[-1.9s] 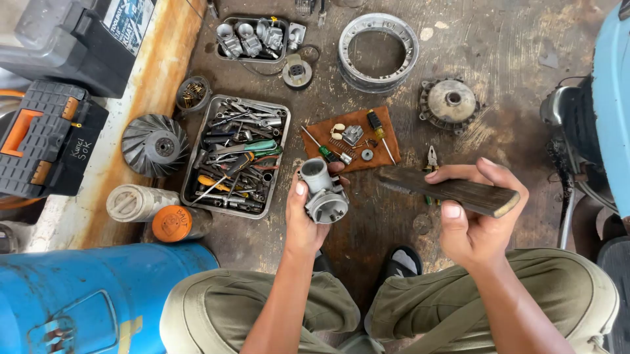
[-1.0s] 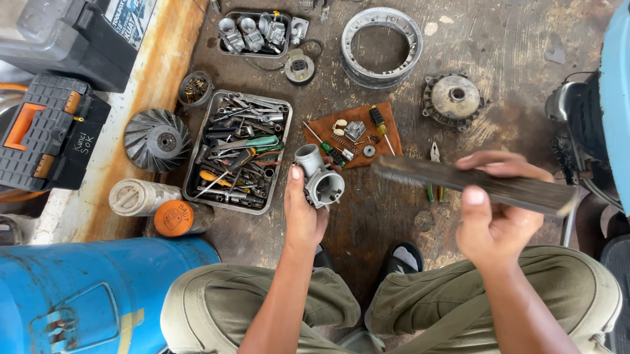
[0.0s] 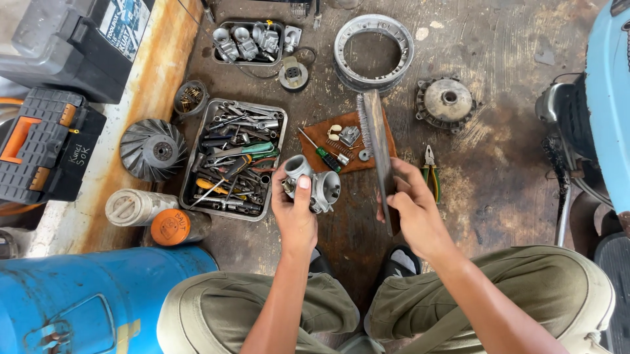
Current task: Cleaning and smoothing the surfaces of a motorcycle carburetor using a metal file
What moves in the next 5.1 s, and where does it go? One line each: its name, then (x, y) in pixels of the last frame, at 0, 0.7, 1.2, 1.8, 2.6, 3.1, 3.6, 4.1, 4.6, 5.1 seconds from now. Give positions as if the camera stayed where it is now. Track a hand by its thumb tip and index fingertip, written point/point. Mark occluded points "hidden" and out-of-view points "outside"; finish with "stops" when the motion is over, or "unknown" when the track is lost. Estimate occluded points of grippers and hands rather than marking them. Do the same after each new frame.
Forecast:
silver carburetor body: (313, 184) (321, 190) (325, 194) (324, 192) (321, 192) (324, 194) (326, 196) stops
wooden-handled wire brush: (380, 160) (361, 168) (362, 170) (373, 174) (377, 179) (377, 181) (379, 181) (377, 183) (377, 182) (402, 147)
left hand: (304, 177)/(293, 167) (311, 183)/(303, 188) (324, 190)/(311, 189) (321, 183)/(306, 186) (317, 185)/(304, 191) (319, 186)/(305, 192) (323, 186)/(307, 191) (322, 185)/(307, 190) (325, 187)/(310, 192) (315, 182)/(316, 190)
right hand: (392, 197)/(390, 164) (376, 205)/(371, 178) (378, 203)/(374, 183) (375, 198)/(375, 168) (387, 186)/(376, 167) (388, 185)/(380, 169) (392, 186)/(381, 171) (388, 192)/(380, 175) (394, 191)/(384, 175) (403, 172)/(411, 143)

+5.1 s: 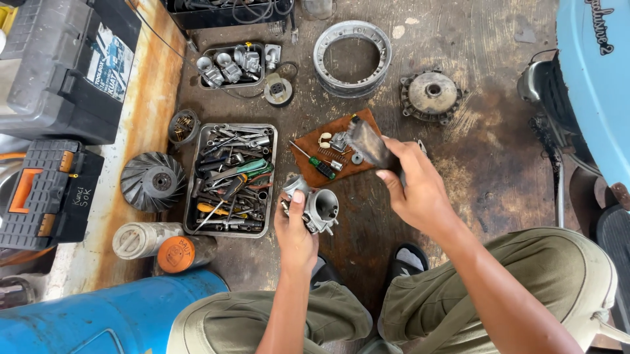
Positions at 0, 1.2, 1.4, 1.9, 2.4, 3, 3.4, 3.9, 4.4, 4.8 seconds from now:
wooden-handled wire brush: (374, 147) (348, 172) (344, 186) (353, 204) (350, 213) (353, 211) (353, 188) (367, 164) (359, 178) (360, 177)
left hand: (295, 190)/(299, 198) (299, 191)/(293, 200) (307, 191)/(295, 199) (304, 192)/(291, 196) (311, 195)/(297, 197) (320, 196)/(303, 195) (285, 194)/(293, 187) (311, 200)/(298, 186) (304, 198)/(308, 178) (295, 194)/(315, 181)
right hand: (379, 171)/(381, 141) (358, 197)/(358, 172) (349, 208)/(352, 176) (357, 214)/(358, 178) (350, 218)/(346, 194) (355, 214)/(351, 193) (360, 206)/(362, 166) (377, 192)/(374, 158) (370, 184)/(361, 162) (368, 185)/(353, 173)

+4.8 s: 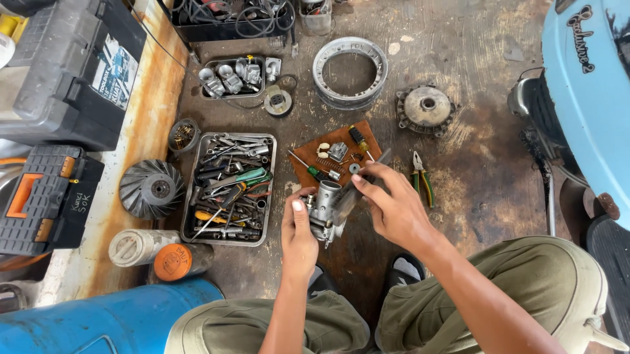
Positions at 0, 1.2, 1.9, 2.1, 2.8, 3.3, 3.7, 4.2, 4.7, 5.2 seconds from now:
silver carburetor body: (323, 211) (331, 207) (307, 197) (301, 197) (298, 199) (299, 200) (316, 209) (336, 213) (347, 202) (348, 204)
wooden-handled wire brush: (358, 185) (365, 193) (370, 187) (363, 189) (363, 189) (366, 189) (383, 188) (382, 198) (393, 190) (388, 188)
left hand: (294, 201)/(314, 189) (334, 202)/(323, 195) (319, 202)/(300, 186) (317, 203)/(297, 187) (313, 209)/(292, 194) (314, 210)/(288, 194) (335, 221)/(291, 193) (348, 230)/(300, 218) (343, 223)/(319, 216) (347, 223)/(342, 206)
right hand: (366, 192)/(352, 180) (372, 192)/(362, 172) (379, 185)/(370, 163) (367, 194)/(361, 165) (369, 199)/(361, 169) (377, 190)/(365, 165) (377, 201)/(370, 166) (358, 228)/(372, 175) (366, 217)/(381, 170) (368, 213)/(379, 178)

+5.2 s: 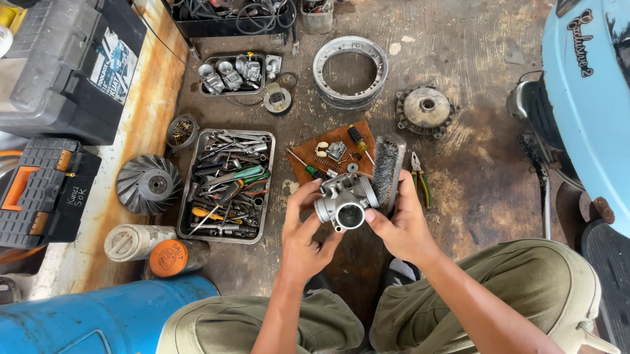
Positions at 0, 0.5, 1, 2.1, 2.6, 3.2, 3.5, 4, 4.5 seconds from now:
silver carburetor body: (345, 202) (348, 211) (356, 203) (356, 195) (345, 210) (317, 196) (312, 201) (312, 204) (302, 202)
wooden-handled wire brush: (386, 187) (386, 187) (395, 180) (395, 174) (377, 181) (377, 174) (374, 173) (367, 173) (347, 192)
left hand: (345, 220)/(339, 204) (341, 228)/(342, 219) (350, 236)/(316, 228) (341, 222)/(327, 193) (305, 196)/(336, 183) (293, 201)/(304, 185) (279, 198)/(319, 187) (274, 197)/(316, 187) (275, 199)/(287, 182)
right hand: (366, 212)/(377, 176) (368, 219)/(376, 175) (375, 210)/(381, 167) (377, 202)/(382, 168) (364, 213)/(363, 180) (388, 192)/(374, 171) (388, 196)/(374, 171) (379, 197)/(370, 169) (353, 224)/(352, 187)

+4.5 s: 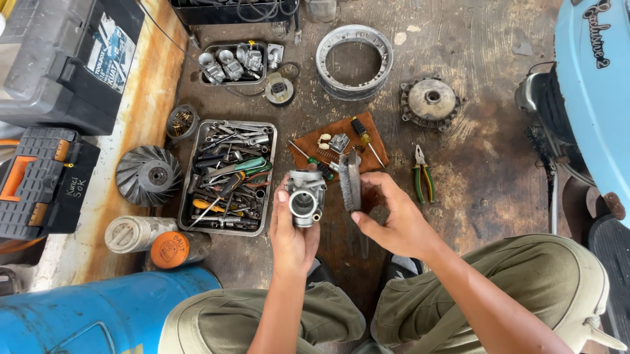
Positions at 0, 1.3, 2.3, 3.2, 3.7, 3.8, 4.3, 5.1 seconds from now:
silver carburetor body: (305, 197) (296, 205) (287, 204) (288, 202) (286, 203) (281, 202) (287, 204) (286, 201)
wooden-handled wire brush: (351, 187) (343, 212) (346, 199) (339, 230) (335, 218) (334, 220) (335, 210) (331, 209)
left hand: (278, 193)/(291, 176) (275, 204)/(282, 195) (268, 200)/(278, 201) (270, 200)/(277, 194) (262, 201)/(269, 190) (258, 201)/(266, 190) (267, 201)/(273, 191) (265, 200)/(272, 188)
right hand: (357, 219)/(357, 181) (346, 222)/(346, 205) (350, 220)/(352, 187) (343, 238)/(334, 205) (340, 237)/(326, 214) (342, 237)/(327, 217) (342, 229)/(326, 209) (338, 222)/(324, 213)

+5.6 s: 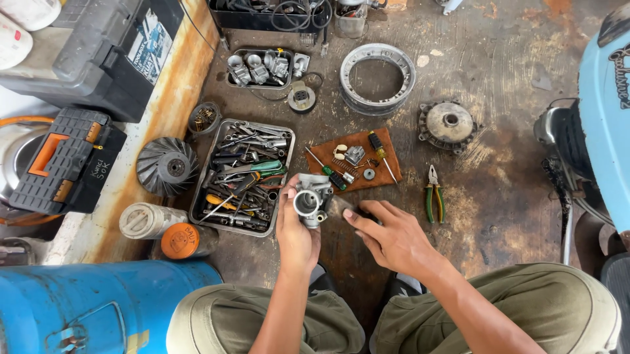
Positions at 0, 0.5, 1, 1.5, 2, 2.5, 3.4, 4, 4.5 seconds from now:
silver carburetor body: (311, 200) (309, 199) (307, 205) (300, 211) (304, 208) (303, 206) (306, 196) stops
wooden-handled wire brush: (351, 212) (350, 217) (349, 216) (351, 221) (355, 218) (353, 218) (367, 196) stops
right hand: (360, 226)/(345, 215) (353, 234)/(342, 218) (352, 236)/(355, 199) (358, 236)/(346, 216) (361, 233)/(350, 207) (360, 230)/(348, 205) (375, 210)/(367, 184) (370, 217)/(373, 181) (370, 216)/(371, 183)

